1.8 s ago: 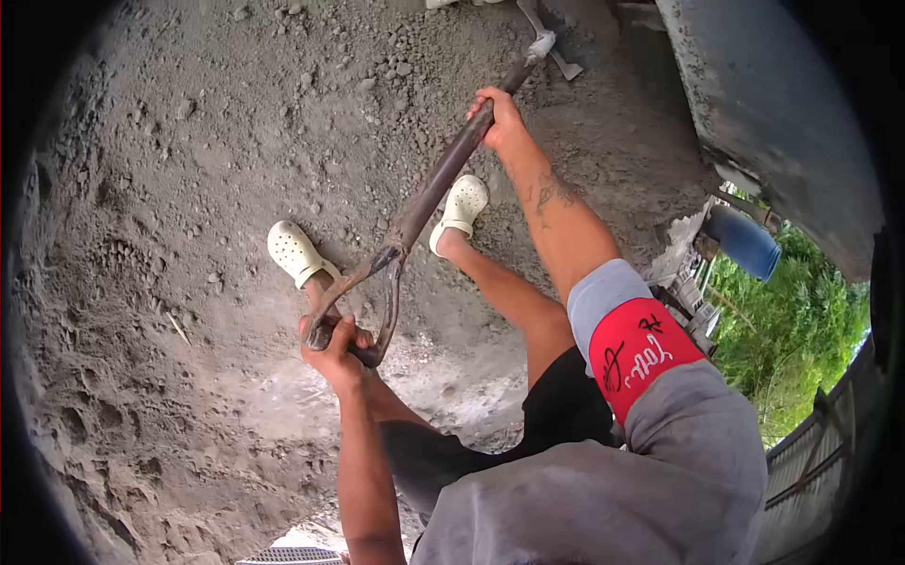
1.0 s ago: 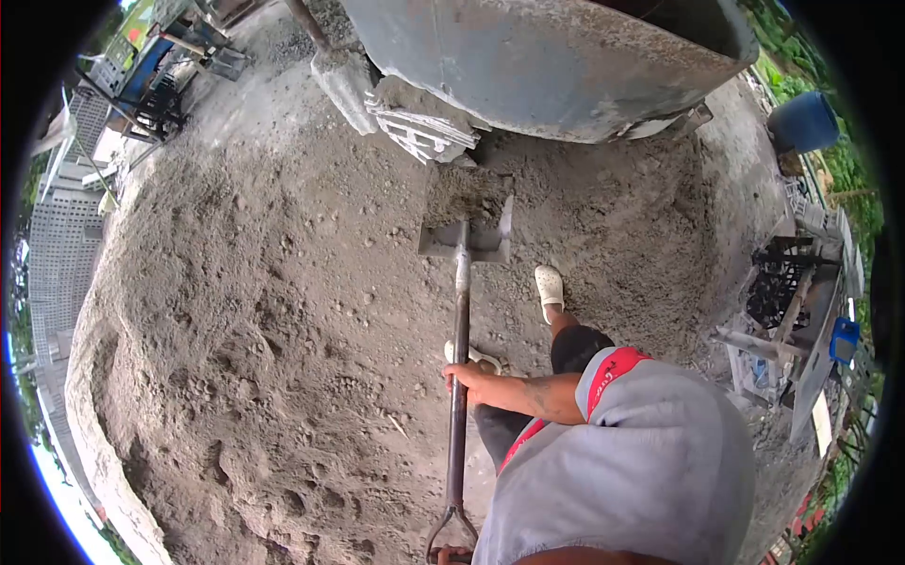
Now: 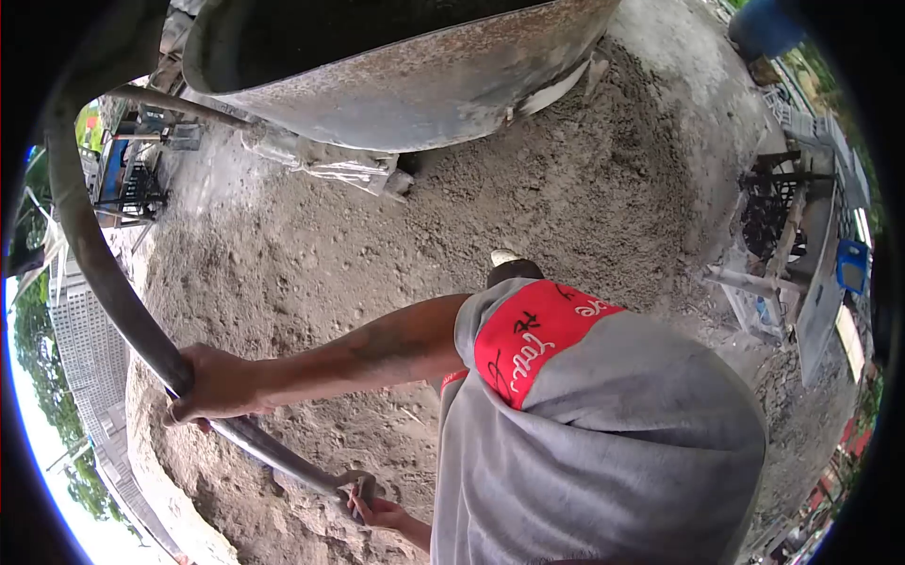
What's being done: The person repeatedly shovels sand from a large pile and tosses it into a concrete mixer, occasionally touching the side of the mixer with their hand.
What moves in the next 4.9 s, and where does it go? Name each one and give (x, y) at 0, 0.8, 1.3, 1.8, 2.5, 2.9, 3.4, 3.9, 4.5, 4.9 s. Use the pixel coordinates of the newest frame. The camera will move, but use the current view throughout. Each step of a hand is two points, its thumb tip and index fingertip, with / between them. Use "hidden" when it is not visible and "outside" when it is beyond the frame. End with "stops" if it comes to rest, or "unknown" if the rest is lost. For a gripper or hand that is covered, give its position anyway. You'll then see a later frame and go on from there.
metal shovel with D-handle: (120, 299) (358, 393) (377, 400) (370, 389) (320, 359) (294, 375) (289, 377) (291, 363) (277, 388) (315, 458)
left hand: (354, 506)/(352, 500) (296, 504)/(291, 501) (383, 448)/(378, 446) (394, 432)/(389, 429) (309, 391)/(313, 394) (275, 407)/(277, 409) (261, 415)/(265, 422) (259, 400)/(255, 394) (298, 379)/(291, 378) (334, 461)/(327, 461)
right hand: (173, 421)/(180, 398) (373, 345)/(372, 349) (460, 328)/(458, 308) (507, 254)/(505, 237) (352, 30)/(389, 21) outside outside (378, 17)/(409, 22) (385, 14)/(419, 4) (257, 286)/(261, 276)

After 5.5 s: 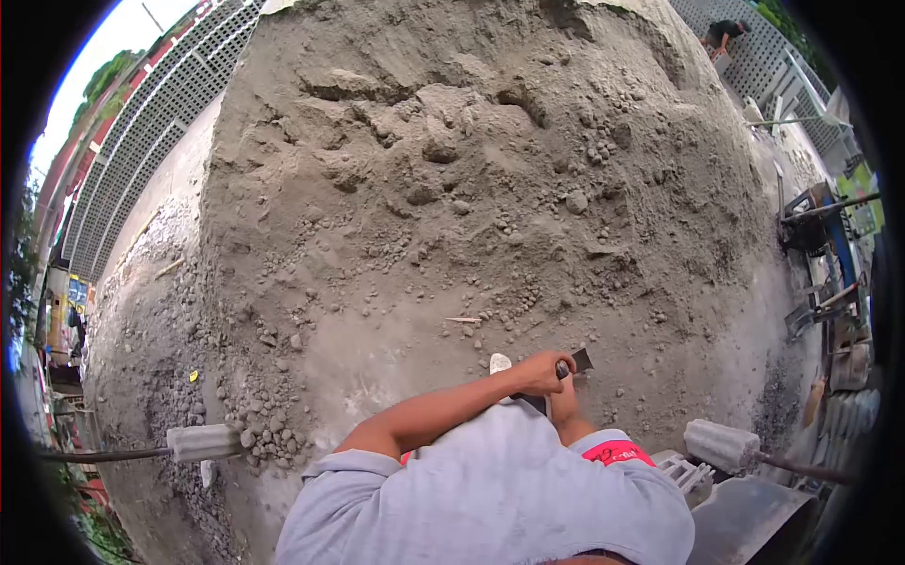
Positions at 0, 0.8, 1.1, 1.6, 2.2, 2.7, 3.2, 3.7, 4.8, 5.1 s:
metal shovel with D-handle: (568, 367) (468, 127) (460, 85) (471, 58) (428, 124) (397, 282) (359, 337) (362, 361) outside outside
left hand: (561, 391)/(572, 375) (408, 147)/(402, 145) (435, 105)/(430, 105) (452, 64)/(447, 64) (376, 100)/(376, 93) (351, 269)/(361, 259) (316, 342)/(329, 332) (333, 359)/(344, 353) outside outside
right hand: (574, 364)/(552, 363) (467, 136)/(469, 146) (435, 89)/(442, 100) (453, 56)/(459, 63) (486, 289)/(487, 298) (447, 467)/(444, 469) (419, 442)/(423, 442) (395, 500)/(397, 498) outside outside

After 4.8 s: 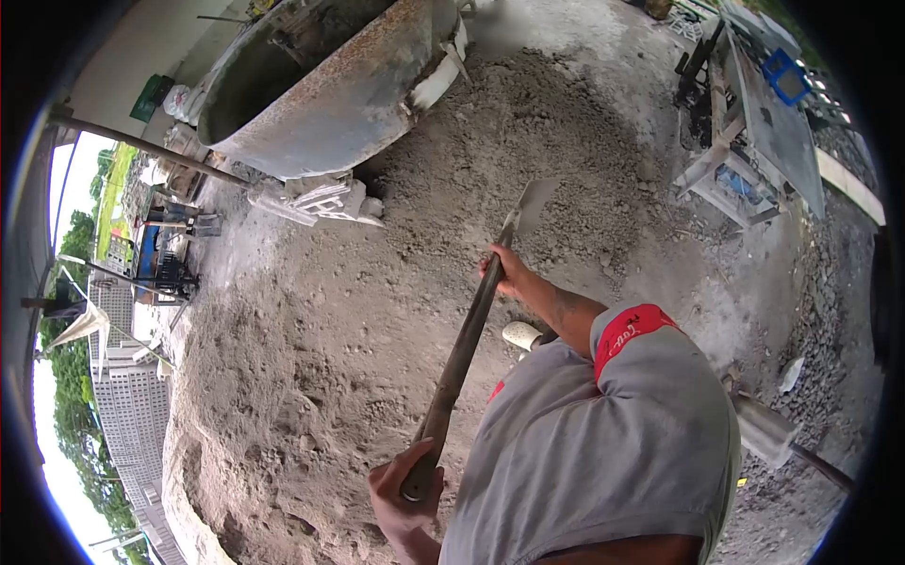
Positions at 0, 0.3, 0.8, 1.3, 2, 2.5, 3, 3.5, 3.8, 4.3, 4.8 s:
metal shovel with D-handle: (484, 297) (532, 253) (622, 71) (583, 2) outside outside outside outside outside (519, 8) outside
left hand: (435, 468)/(426, 440) (494, 405)/(506, 379) (612, 103)/(611, 78) outside outside outside outside outside outside outside outside
right hand: (492, 242)/(485, 256) (520, 216)/(517, 231) (684, 137)/(667, 141) (713, 67)/(705, 70) outside outside outside outside outside (521, 19)/(521, 18) (520, 10)/(519, 9)

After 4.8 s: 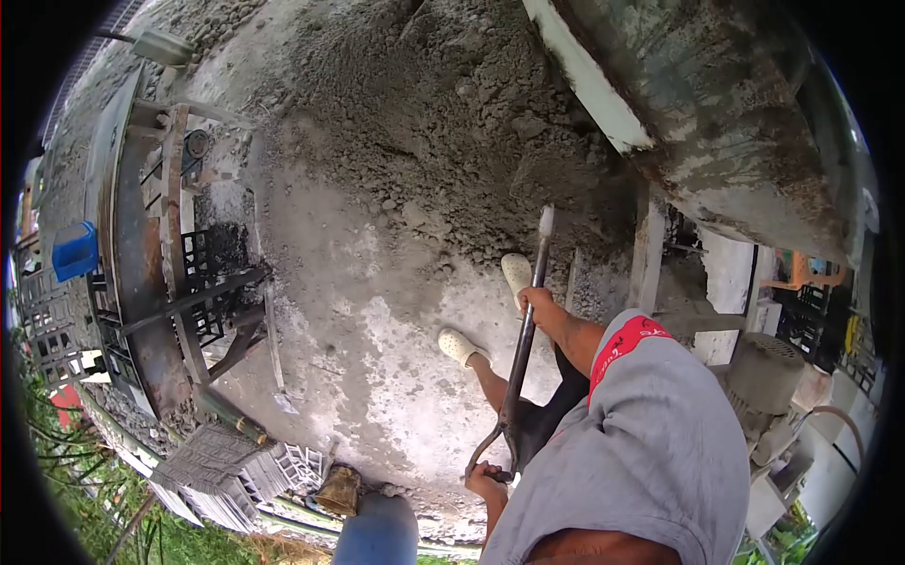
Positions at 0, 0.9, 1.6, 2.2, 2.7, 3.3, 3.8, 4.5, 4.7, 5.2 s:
metal shovel with D-handle: (532, 311) hidden (442, 371) (504, 286) (455, 307) (746, 132) (428, 332) (499, 308) (511, 306) (479, 302)
left hand: (484, 464)/(481, 461) outside (410, 549)/(410, 547) (456, 404)/(451, 409) (457, 508)/(458, 514) (487, 494)/(477, 514) (410, 507)/(415, 513) (436, 422)/(433, 422) (455, 420)/(452, 421) (457, 494)/(457, 497)

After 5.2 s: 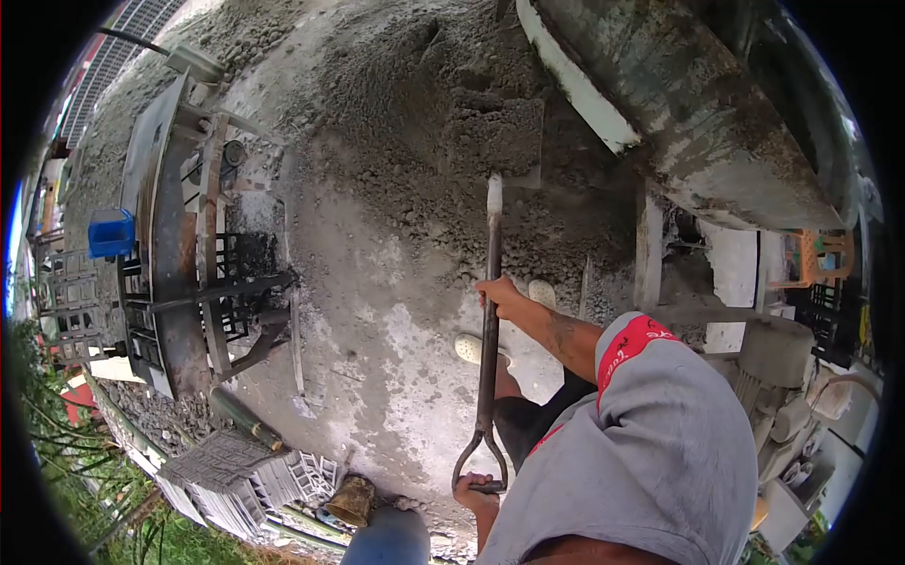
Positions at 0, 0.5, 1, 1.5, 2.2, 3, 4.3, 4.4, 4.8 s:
metal shovel with D-handle: (492, 282) (494, 33) (456, 116) (415, 315) (491, 237) outside (487, 244) (485, 246) (399, 134)
left hand: (469, 476)/(470, 479) (440, 530)/(438, 534) (421, 426)/(420, 427) (363, 503)/(367, 509) (448, 387)/(444, 388) (358, 306)/(349, 319) (438, 403)/(434, 404) (437, 422)/(433, 421) (369, 424)/(375, 430)
right hand: (474, 284)/(480, 287) outside (434, 80)/(453, 89) (395, 321)/(401, 328) (483, 218)/(487, 219) outside (480, 241)/(483, 242) (476, 247)/(479, 248) (372, 148)/(379, 153)

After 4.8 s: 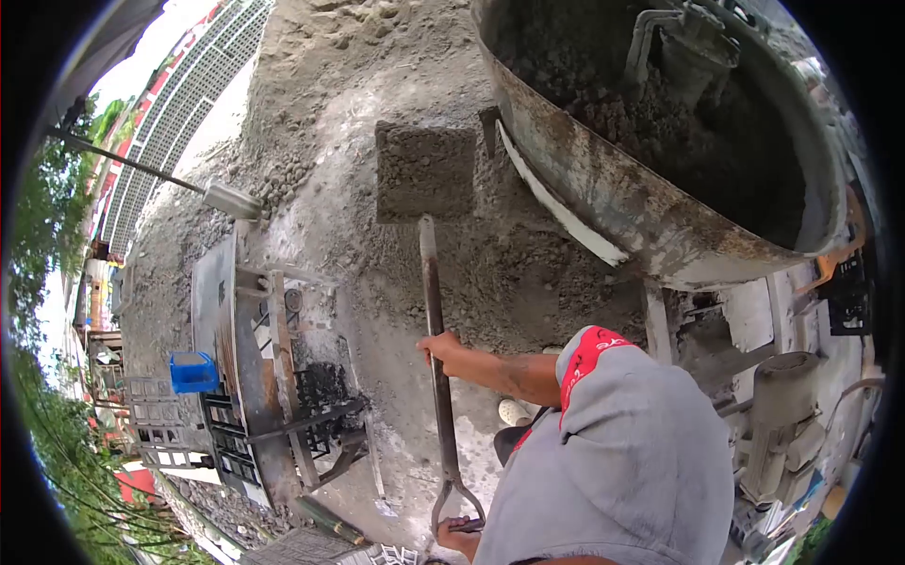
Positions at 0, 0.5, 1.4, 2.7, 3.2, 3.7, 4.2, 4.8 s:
metal shovel with D-handle: (436, 328) (443, 195) (418, 412) (530, 442) (483, 407) (431, 320) (421, 287) (408, 283)
left hand: (445, 521)/(450, 524) (351, 513)/(340, 522) outside (471, 534)/(462, 532) (385, 474)/(376, 469) (325, 339)/(321, 337) (323, 310)/(321, 309) (307, 331)/(305, 329)
right hand: (420, 344)/(425, 348) (429, 148)/(438, 158) (399, 421)/(404, 422) (523, 407)/(523, 413) (502, 375)/(502, 380) (449, 306)/(453, 313) (438, 274)/(436, 278) (418, 272)/(418, 275)

